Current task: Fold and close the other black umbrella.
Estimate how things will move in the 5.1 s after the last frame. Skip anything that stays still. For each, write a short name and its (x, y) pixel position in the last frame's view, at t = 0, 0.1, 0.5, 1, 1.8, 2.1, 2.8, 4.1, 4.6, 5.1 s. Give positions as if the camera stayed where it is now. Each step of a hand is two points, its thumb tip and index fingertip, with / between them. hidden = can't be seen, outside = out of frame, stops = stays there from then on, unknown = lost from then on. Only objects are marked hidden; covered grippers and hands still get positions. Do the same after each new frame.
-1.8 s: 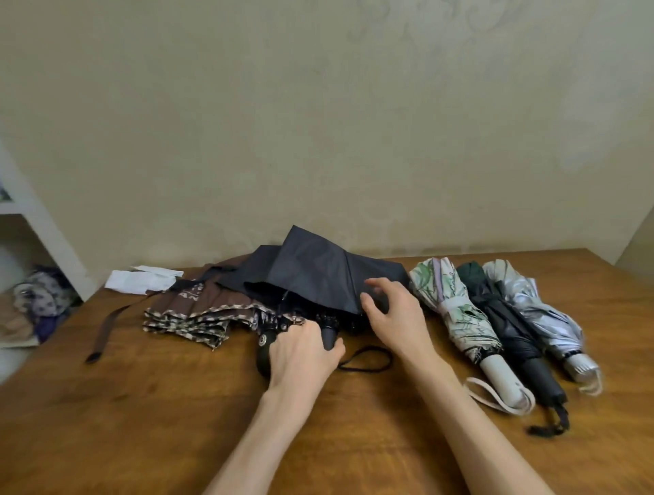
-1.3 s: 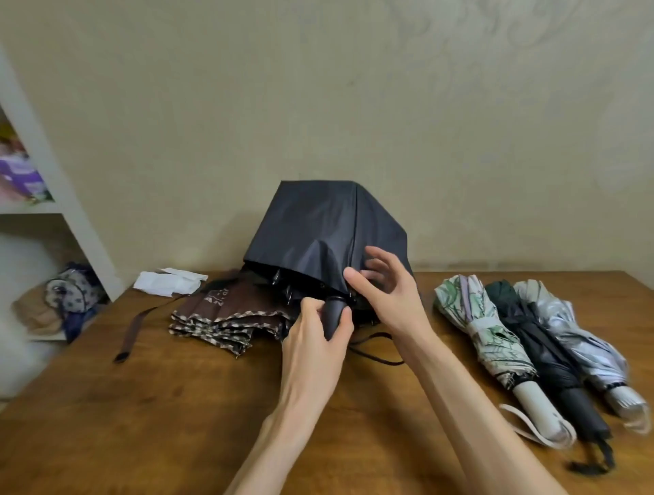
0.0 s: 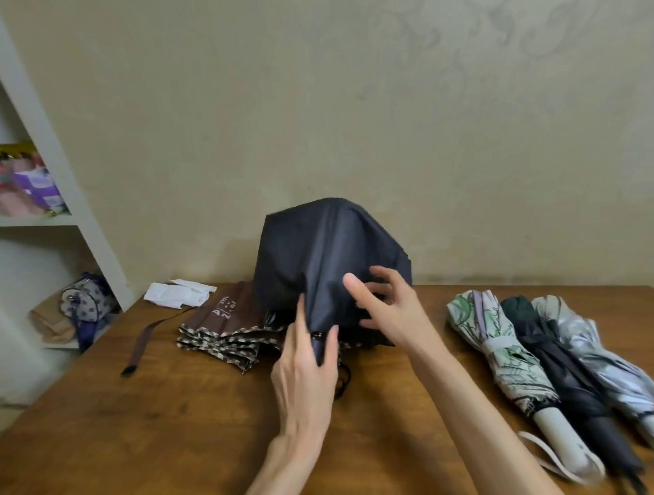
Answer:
black folding umbrella: (329, 267) (348, 263) (376, 262) (343, 273) (349, 277) (330, 280) (344, 298) (331, 282) (321, 274) (348, 261)
left hand: (337, 331)/(306, 304) (354, 346)/(333, 301) (377, 326)/(357, 333) (336, 326)/(325, 341) (345, 314)/(331, 325) (316, 310)/(341, 359) (329, 318)/(349, 365) (328, 312)/(348, 350) (308, 312)/(363, 354) (373, 332)/(324, 318)
right hand: (345, 278)/(364, 266) (332, 282)/(358, 273) (380, 287)/(378, 281) (411, 253)/(386, 258) (351, 289)/(386, 251) (356, 283)/(373, 252) (356, 234)/(359, 224) (358, 222)/(368, 205) (324, 280)/(345, 268) (347, 263)/(367, 252)

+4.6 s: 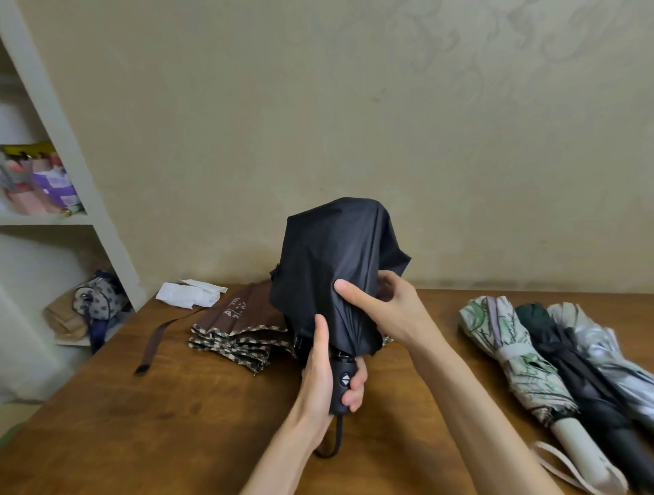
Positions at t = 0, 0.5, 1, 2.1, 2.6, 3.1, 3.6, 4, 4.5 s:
black folding umbrella: (335, 278) (363, 265) (340, 266) (352, 285) (349, 294) (343, 294) (353, 290) (346, 281) (328, 278)
left hand: (322, 315)/(377, 359) (389, 337)/(338, 322) (342, 322)/(331, 305) (308, 320)/(301, 291) (342, 344)/(301, 301) (339, 325)/(281, 287) (366, 337)/(323, 292) (332, 322)/(299, 284) (303, 318)/(273, 283)
right hand: (340, 283)/(359, 272) (363, 267)/(382, 256) (354, 270)/(361, 259) (437, 249)/(435, 255) (346, 211)/(350, 215) (343, 253)/(323, 229) (354, 234)/(366, 215) (393, 237)/(398, 238) (412, 252)/(424, 256)

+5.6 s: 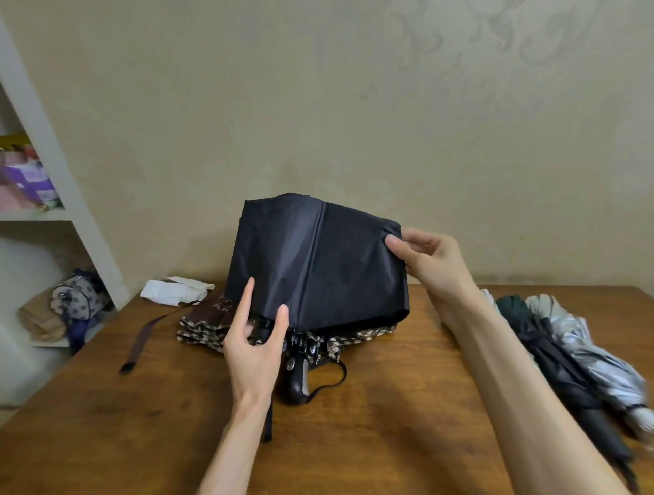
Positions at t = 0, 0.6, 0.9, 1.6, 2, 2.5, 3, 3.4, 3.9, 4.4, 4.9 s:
black folding umbrella: (307, 265) (326, 276) (322, 276) (340, 282) (327, 266) (327, 255) (346, 255) (327, 258) (321, 266) stops
left hand: (287, 308)/(255, 275) (329, 318)/(307, 296) (324, 317)/(269, 281) (350, 327)/(324, 284) (302, 305)/(287, 278) (300, 309)/(297, 285) (353, 327)/(315, 271) (318, 307)/(295, 283) (308, 315)/(273, 281) (304, 315)/(269, 282) (312, 317)/(273, 281)
right hand: (389, 241)/(381, 240) (319, 225)/(313, 214) (328, 231)/(324, 206) (318, 216)/(327, 216) (363, 222)/(381, 212) (315, 279)/(337, 279) (322, 276)/(338, 273) (339, 270)/(338, 278) (393, 228)/(388, 224) (395, 244)/(398, 249) (411, 230)/(407, 229)

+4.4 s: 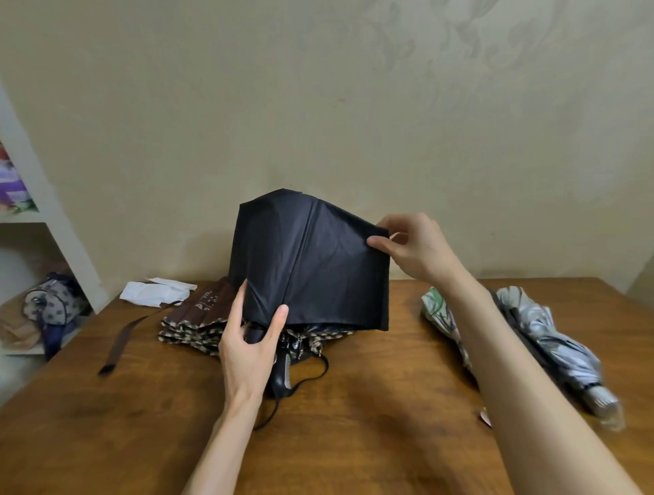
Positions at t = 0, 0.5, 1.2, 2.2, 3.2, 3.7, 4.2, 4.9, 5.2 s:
black folding umbrella: (298, 263) (302, 263) (319, 278) (334, 280) (305, 263) (296, 263) (290, 260) (313, 263) (306, 263)
left hand: (285, 310)/(250, 279) (292, 311)/(253, 278) (318, 314)/(297, 294) (340, 332)/(303, 282) (282, 310)/(252, 277) (273, 305)/(243, 276) (268, 305)/(236, 277) (286, 312)/(260, 276) (284, 307)/(252, 277)
right hand: (372, 240)/(374, 244) (385, 226)/(382, 225) (317, 208)/(312, 180) (312, 203)/(329, 205) (383, 235)/(382, 226) (375, 252)/(372, 256) (375, 274)/(370, 279) (391, 224)/(386, 230) (377, 233)/(377, 244)

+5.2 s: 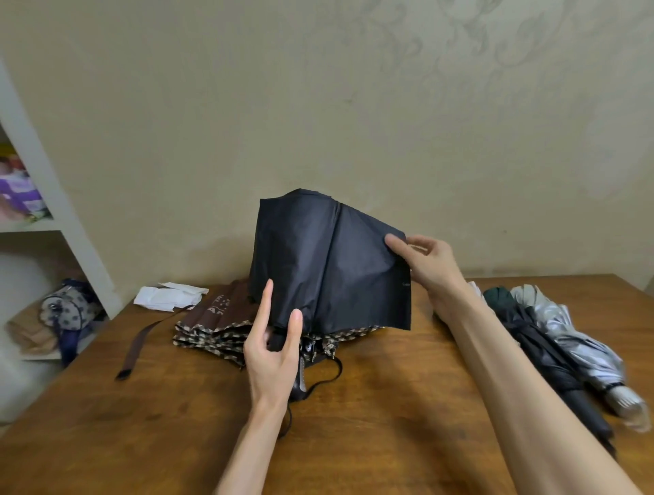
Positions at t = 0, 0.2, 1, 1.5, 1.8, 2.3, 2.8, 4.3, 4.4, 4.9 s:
black folding umbrella: (319, 265) (319, 266) (325, 269) (346, 275) (340, 277) (344, 277) (333, 266) (330, 268) (333, 273) (323, 272)
left hand: (298, 310)/(266, 281) (301, 311)/(276, 280) (321, 315)/(274, 286) (333, 322)/(290, 280) (326, 325)/(310, 286) (329, 326)/(314, 289) (319, 319)/(302, 286) (307, 311)/(279, 280) stops
right hand: (389, 233)/(390, 245) (384, 228)/(384, 240) (339, 227)/(366, 204) (349, 210)/(371, 205) (354, 220)/(358, 208) (355, 204)/(360, 217) (352, 254)/(361, 260) (386, 255)/(397, 233) (397, 253)/(399, 247) (389, 267)/(395, 262)

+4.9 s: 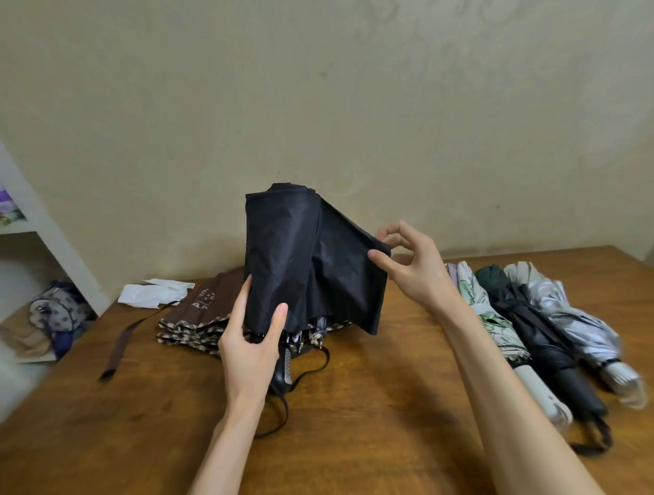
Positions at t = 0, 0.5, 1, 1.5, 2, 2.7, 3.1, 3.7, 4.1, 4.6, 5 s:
black folding umbrella: (301, 260) (304, 260) (302, 262) (302, 259) (308, 272) (306, 272) (302, 256) (291, 252) (314, 261) (310, 263) (303, 261)
left hand: (283, 303)/(253, 273) (279, 302)/(246, 272) (274, 300)/(242, 272) (276, 301)/(245, 271) (305, 315)/(295, 289) (299, 309)/(282, 273) (286, 303)/(255, 270) (270, 300)/(244, 268) (283, 307)/(263, 271) (282, 305)/(259, 270) (277, 306)/(252, 271)
right hand: (372, 252)/(377, 246) (382, 243)/(390, 250) (380, 228)/(384, 229) (387, 233)/(384, 231) (305, 220)/(301, 227) (305, 201)/(311, 203) (345, 211)/(349, 193) (365, 254)/(362, 237) (380, 256)/(379, 249) (377, 254)/(382, 253) (384, 250)/(383, 245)

